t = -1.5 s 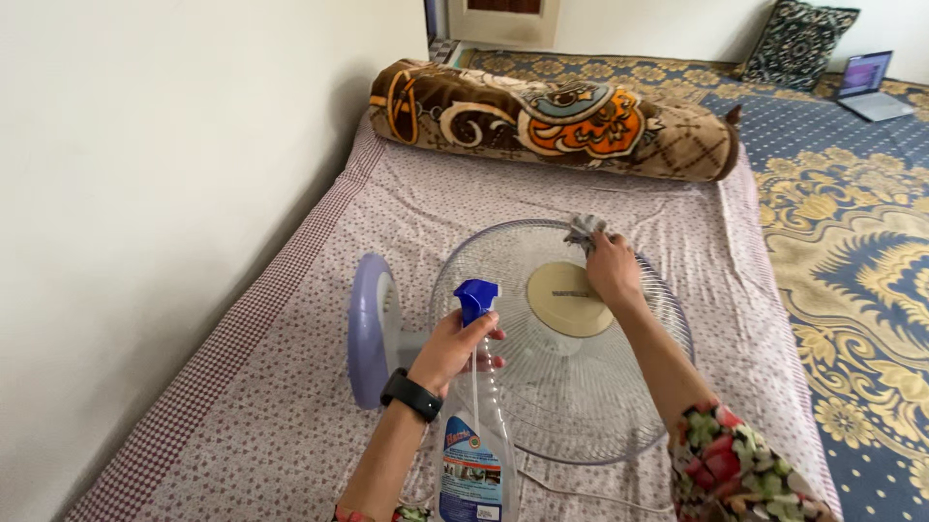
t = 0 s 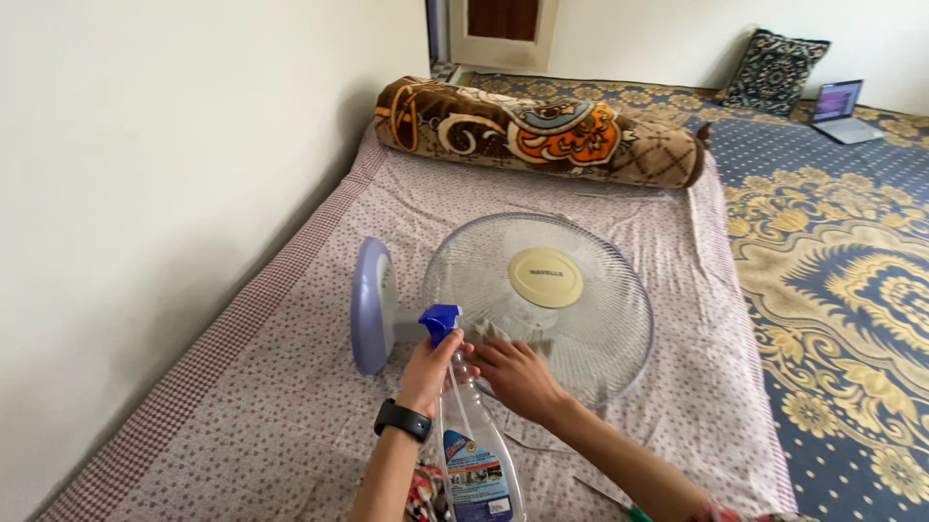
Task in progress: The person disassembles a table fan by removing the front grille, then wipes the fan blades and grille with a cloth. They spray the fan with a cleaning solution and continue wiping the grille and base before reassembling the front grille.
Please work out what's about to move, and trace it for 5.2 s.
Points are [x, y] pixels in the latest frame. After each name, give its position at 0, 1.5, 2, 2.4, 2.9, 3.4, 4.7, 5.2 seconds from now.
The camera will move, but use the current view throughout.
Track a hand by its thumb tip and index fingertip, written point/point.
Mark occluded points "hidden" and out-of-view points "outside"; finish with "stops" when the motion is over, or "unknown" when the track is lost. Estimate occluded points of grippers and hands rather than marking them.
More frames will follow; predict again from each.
clear spray bottle with blue trigger: [467, 432] [535, 462] [534, 471] [538, 470] [557, 482] [531, 496] [559, 486] [559, 486]
grey cleaning cloth: [491, 335] [550, 393] [650, 391] [567, 393] [682, 431] [712, 447] stops
purple fan grille rim ring: [537, 312] [541, 306] [540, 320] [540, 320] [540, 320] [525, 325] [532, 352] [554, 330]
left hand: [457, 332]/[461, 336] [524, 367]/[524, 368] [526, 377]/[525, 380] [530, 381]/[529, 382] [636, 489]/[625, 450] [598, 515]/[594, 469] [460, 395]/[434, 384] [473, 373]/[442, 370]
right hand: [493, 378]/[474, 362] [530, 419]/[518, 404] [666, 406]/[656, 398] [590, 410]/[579, 408] [697, 403]/[693, 390] [607, 390]/[610, 408] [626, 423]/[628, 408] [651, 363]/[664, 351]

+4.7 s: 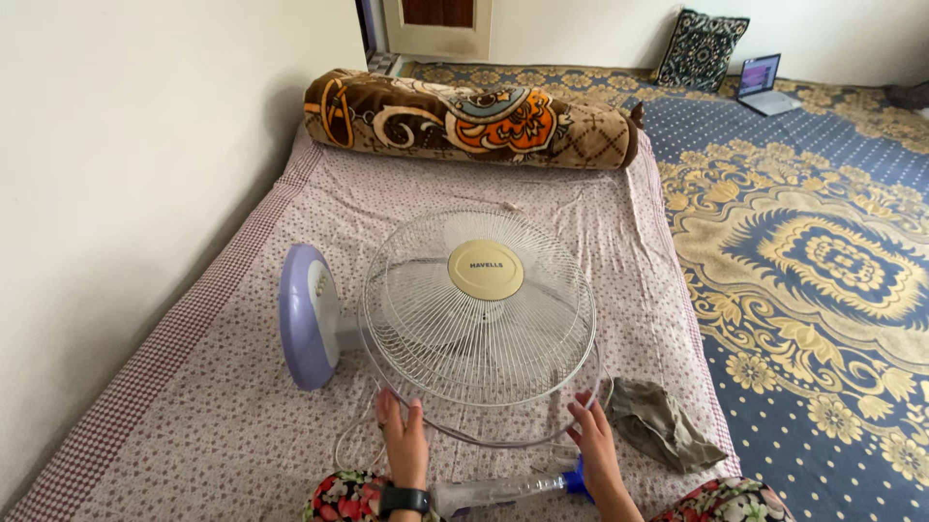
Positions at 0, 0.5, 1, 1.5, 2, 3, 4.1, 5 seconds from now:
purple fan grille rim ring: [479, 352] [497, 330] [455, 277] [463, 279] [476, 262] [480, 299] stops
left hand: [415, 401]/[389, 392] [425, 378]/[395, 377] [403, 338]/[366, 334] [415, 338]/[376, 328] [420, 347]/[383, 328] [422, 370]/[384, 348] [422, 371]/[387, 353] [425, 378]/[391, 362]
right hand: [583, 410]/[585, 395] [600, 349]/[614, 335] [553, 293]/[566, 275] [561, 297]/[569, 280] [571, 315]/[585, 295] [572, 348]/[593, 322] [583, 348]/[591, 331] [583, 355]/[598, 338]

